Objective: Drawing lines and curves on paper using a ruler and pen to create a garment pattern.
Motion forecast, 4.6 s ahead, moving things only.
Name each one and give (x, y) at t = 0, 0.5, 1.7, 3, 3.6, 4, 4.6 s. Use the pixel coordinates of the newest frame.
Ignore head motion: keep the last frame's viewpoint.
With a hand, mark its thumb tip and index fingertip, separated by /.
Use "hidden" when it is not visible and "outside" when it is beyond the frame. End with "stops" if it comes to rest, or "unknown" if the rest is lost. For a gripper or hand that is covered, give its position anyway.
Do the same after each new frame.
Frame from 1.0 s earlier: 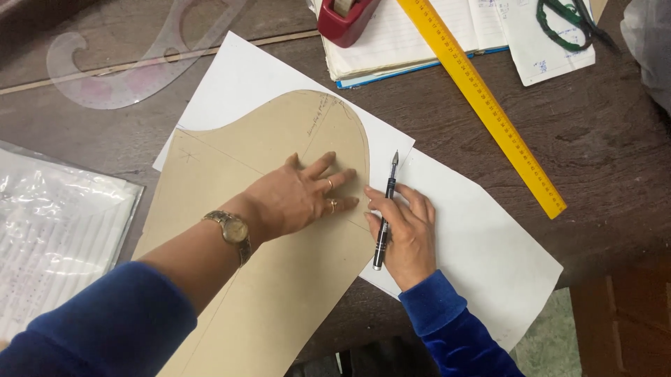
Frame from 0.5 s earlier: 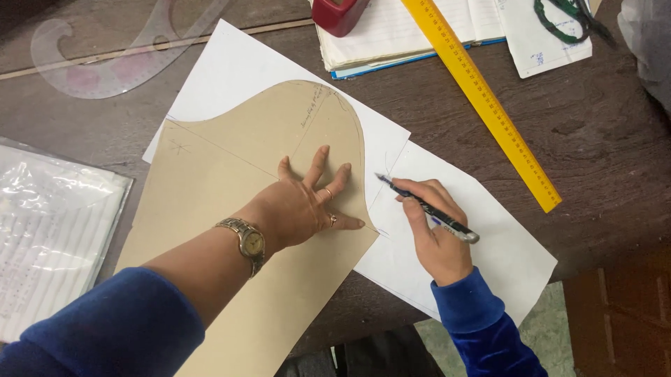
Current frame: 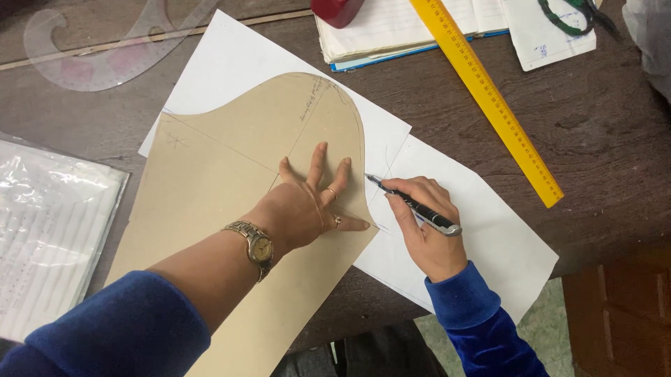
black and silver pen: (415, 206) (419, 228) (425, 238) (413, 268) (432, 246) (447, 228) (373, 208)
left hand: (301, 225)/(361, 230) (293, 228)/(360, 230) (288, 226)/(361, 233) (333, 263)/(374, 228) (333, 261)/(374, 229) (333, 263)/(374, 230) (286, 232)/(307, 198)
right hand: (394, 194)/(385, 186) (396, 215)/(385, 209) (400, 228)/(391, 223) (385, 263)/(384, 269) (400, 245)/(397, 243) (416, 226)/(413, 224) (359, 205)/(347, 192)

